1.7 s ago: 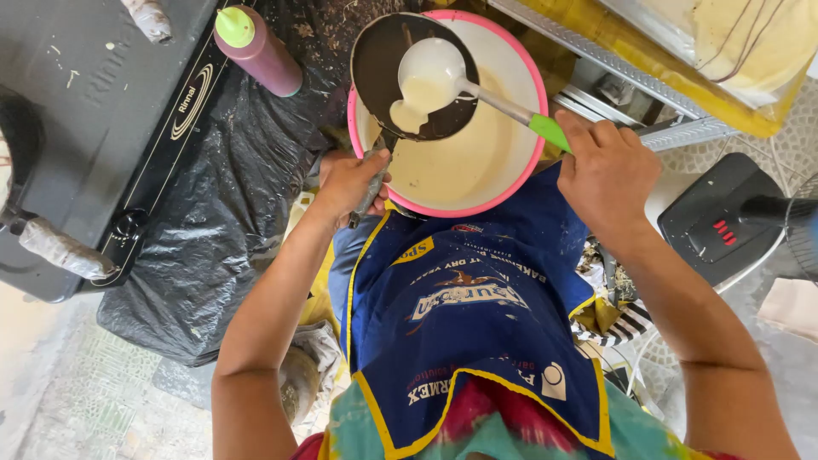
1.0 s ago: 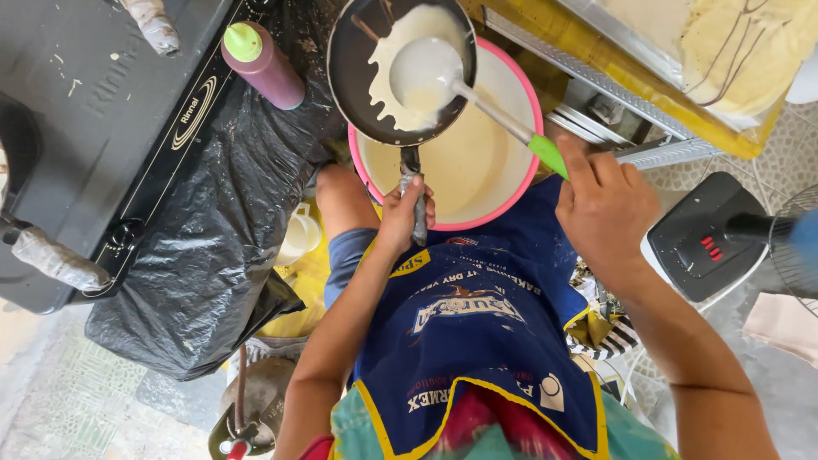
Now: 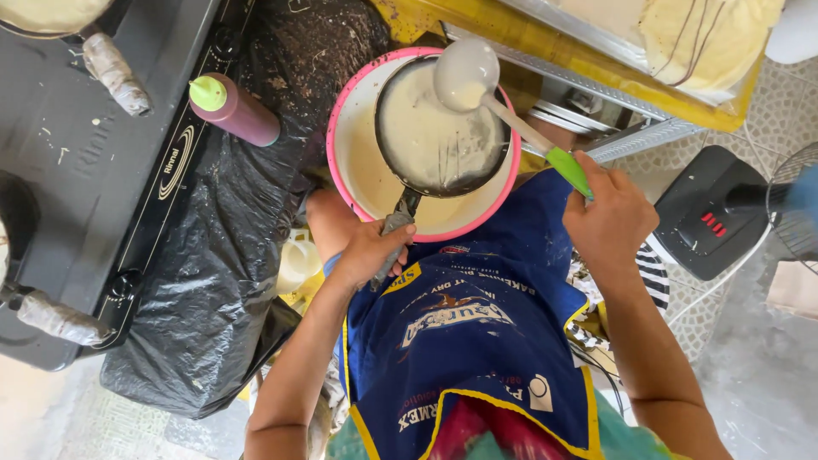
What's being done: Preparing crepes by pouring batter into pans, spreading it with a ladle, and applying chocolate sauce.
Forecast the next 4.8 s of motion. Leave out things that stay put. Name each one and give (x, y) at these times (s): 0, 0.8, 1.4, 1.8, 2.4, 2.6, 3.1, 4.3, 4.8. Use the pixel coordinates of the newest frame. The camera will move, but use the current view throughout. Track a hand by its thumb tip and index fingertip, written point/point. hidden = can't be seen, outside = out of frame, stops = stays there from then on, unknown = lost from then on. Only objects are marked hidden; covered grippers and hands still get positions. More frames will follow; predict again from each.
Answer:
black crepe pan with wrapped handle: (441, 130) (407, 115) (436, 137) (451, 134) (420, 112) (455, 129) outside outside outside
black crepe pan with wrapped handle: (54, 13) (54, 13) (54, 13) (54, 13) (54, 13) (54, 13) outside outside outside
ladle with green handle: (509, 118) (537, 106) (483, 199) (482, 206) (504, 209) stops
left hand: (416, 228)/(411, 242) (392, 218)/(384, 230) (372, 217)/(349, 225) (385, 217)/(366, 212) (350, 250)/(332, 226) (375, 241)/(363, 229) (288, 102)/(305, 113) unknown
right hand: (582, 191)/(579, 156) (581, 178)/(593, 149) (518, 218)/(506, 208) (511, 219)/(506, 208) (302, 229)/(294, 202) (154, 133)/(199, 108) outside (747, 76)/(793, 40) (733, 74)/(782, 18)

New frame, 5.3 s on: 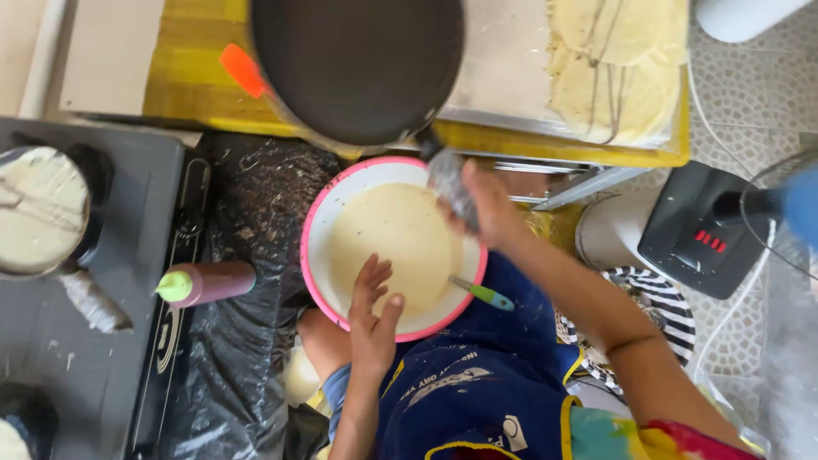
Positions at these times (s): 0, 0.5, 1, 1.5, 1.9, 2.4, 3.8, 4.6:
black crepe pan with wrapped handle: (358, 61) outside (223, 343) (394, 261) (367, 270) outside (327, 257) (307, 261)
ladle with green handle: (476, 290) (476, 290) (476, 290) (476, 290) (476, 290) hidden (452, 254) (337, 256)
chocolate sauce squeeze bottle with green cap: (208, 282) (208, 282) (310, 265) (475, 303) (477, 295) (223, 291) (190, 302) (190, 302)
left hand: (397, 294)/(374, 257) outside (295, 427)/(306, 434) (400, 357)/(405, 366) (381, 370)/(387, 377) outside (323, 341)/(308, 339) (323, 337)/(348, 341)
right hand: (471, 165)/(436, 185) (215, 324)/(211, 249) (282, 293)/(290, 237) (444, 343)/(454, 273) (436, 317)/(456, 265) (209, 319)/(209, 254) (534, 252)/(517, 228) (451, 254)/(422, 241)

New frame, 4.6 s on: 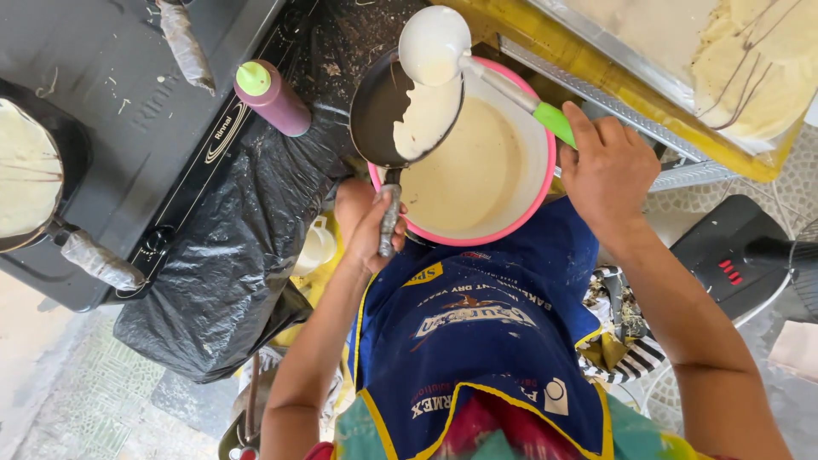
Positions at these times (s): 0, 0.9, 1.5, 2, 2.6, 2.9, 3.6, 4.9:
black crepe pan with wrapped handle: (406, 107) (481, 139) (503, 133) (459, 122) (468, 150) (474, 151) (448, 153) outside
black crepe pan with wrapped handle: (20, 174) (20, 174) (20, 174) (20, 174) (20, 174) (20, 174) (20, 174) (421, 59)
ladle with green handle: (492, 80) (515, 130) (535, 112) (560, 107) (507, 210) (507, 221) hidden (533, 225)
left hand: (388, 191)/(404, 208) (444, 213)/(435, 226) (451, 226)/(447, 239) (428, 219)/(418, 233) (401, 222)/(383, 213) (413, 220)/(398, 210) (413, 227)/(401, 226) (80, 235)/(111, 233)
right hand: (578, 140)/(566, 110) (567, 190)/(573, 160) (587, 186)/(596, 153) (604, 183)/(614, 155) (541, 230)/(532, 223) (531, 234)/(525, 226) (336, 258)/(326, 252) (533, 186)/(487, 167)

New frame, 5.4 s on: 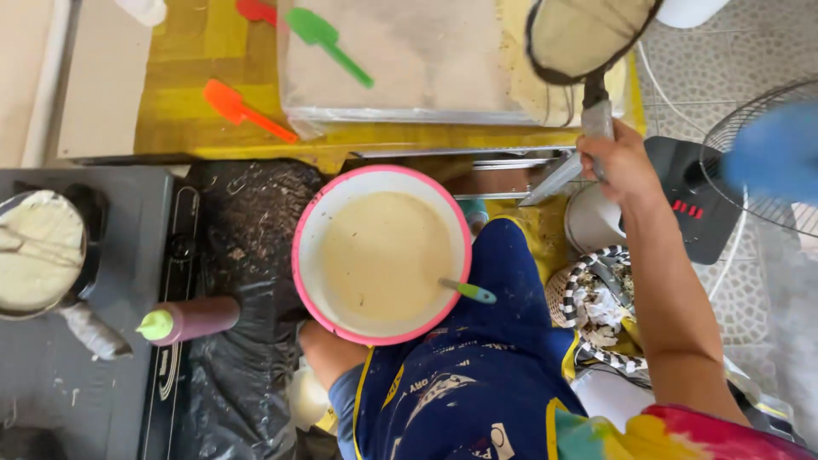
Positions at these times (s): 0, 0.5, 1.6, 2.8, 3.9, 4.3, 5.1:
black crepe pan with wrapped handle: (588, 28) (561, 14) outside (378, 277) (253, 342) (333, 274) (336, 257)
ladle with green handle: (463, 289) (463, 289) (463, 289) (463, 289) (442, 302) (440, 264) (372, 271)
chocolate sauce squeeze bottle with green cap: (192, 319) (192, 319) (192, 319) (464, 303) (267, 334) (207, 343) (207, 343)
right hand: (579, 139)/(582, 129) (597, 110)/(612, 62) (230, 349)/(216, 288) (435, 335)/(432, 271) (456, 310)/(445, 280) (486, 247)/(488, 247) (470, 260)/(442, 238)

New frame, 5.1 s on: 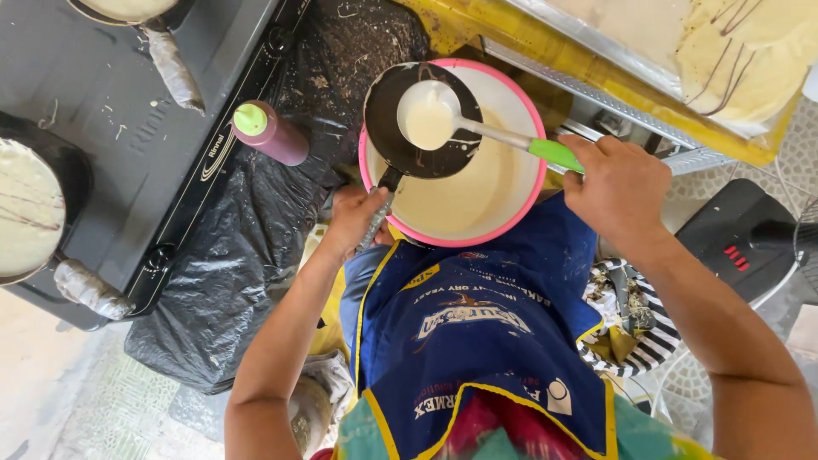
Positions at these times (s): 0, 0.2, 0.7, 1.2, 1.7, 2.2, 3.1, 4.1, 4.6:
black crepe pan with wrapped handle: (130, 8) (130, 8) (130, 8) (130, 8) (130, 8) (130, 8) (130, 8) (130, 8) outside
black crepe pan with wrapped handle: (422, 121) (400, 113) (395, 91) (476, 144) (486, 137) (491, 140) (477, 160) (455, 151) (371, 31)
ladle with green handle: (488, 132) (487, 101) (484, 105) (507, 127) (555, 118) (540, 113) (499, 217) (531, 230) (531, 230)
left hand: (384, 189)/(382, 220) (375, 188)/(381, 230) (423, 206)/(428, 218) (442, 188)/(439, 214) (445, 225)/(437, 240) (445, 225)/(443, 243) (414, 236)/(397, 230) (434, 225)/(417, 229) (354, 151)/(361, 171)
right hand: (578, 171)/(565, 136) (588, 154)/(568, 121) (583, 164)/(563, 127) (571, 187)/(576, 153) (609, 195)/(619, 163) (596, 189)/(605, 158) (531, 232)/(522, 220) (215, 65)/(247, 74) outside

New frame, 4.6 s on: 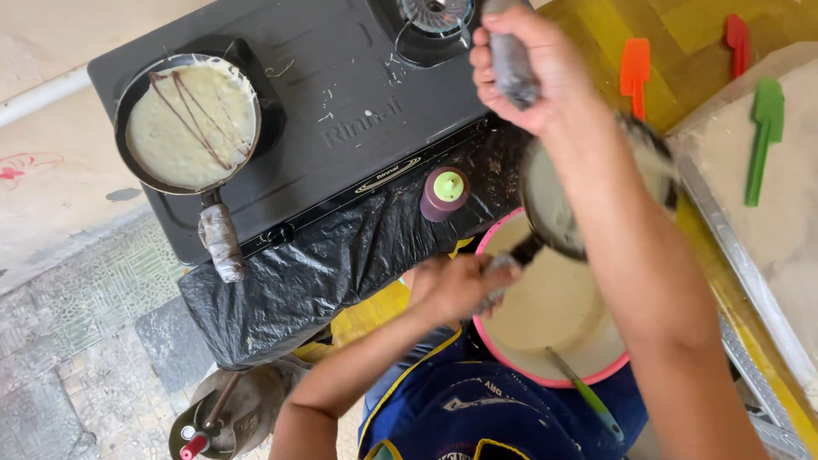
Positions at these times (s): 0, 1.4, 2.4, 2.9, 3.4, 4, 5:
black crepe pan with wrapped handle: (509, 51) outside (272, 232) (434, 255) (604, 356) (541, 281) (526, 286)
black crepe pan with wrapped handle: (598, 187) (421, 132) stops
chocolate sauce squeeze bottle with green cap: (444, 194) (444, 194) (444, 194) (577, 285) (672, 454) (674, 342) (452, 177)
left hand: (517, 269)/(504, 282) (445, 305)/(423, 299) (385, 400)/(376, 365) (412, 368)/(402, 394) (525, 403)/(502, 411) (470, 373)/(456, 391) (455, 360)/(433, 364)
right hand: (485, 28)/(483, 38) outside (443, 248)/(488, 200) (547, 280)/(589, 250) (623, 440)/(661, 400) (645, 325)/(683, 306) (590, 397)/(595, 400)

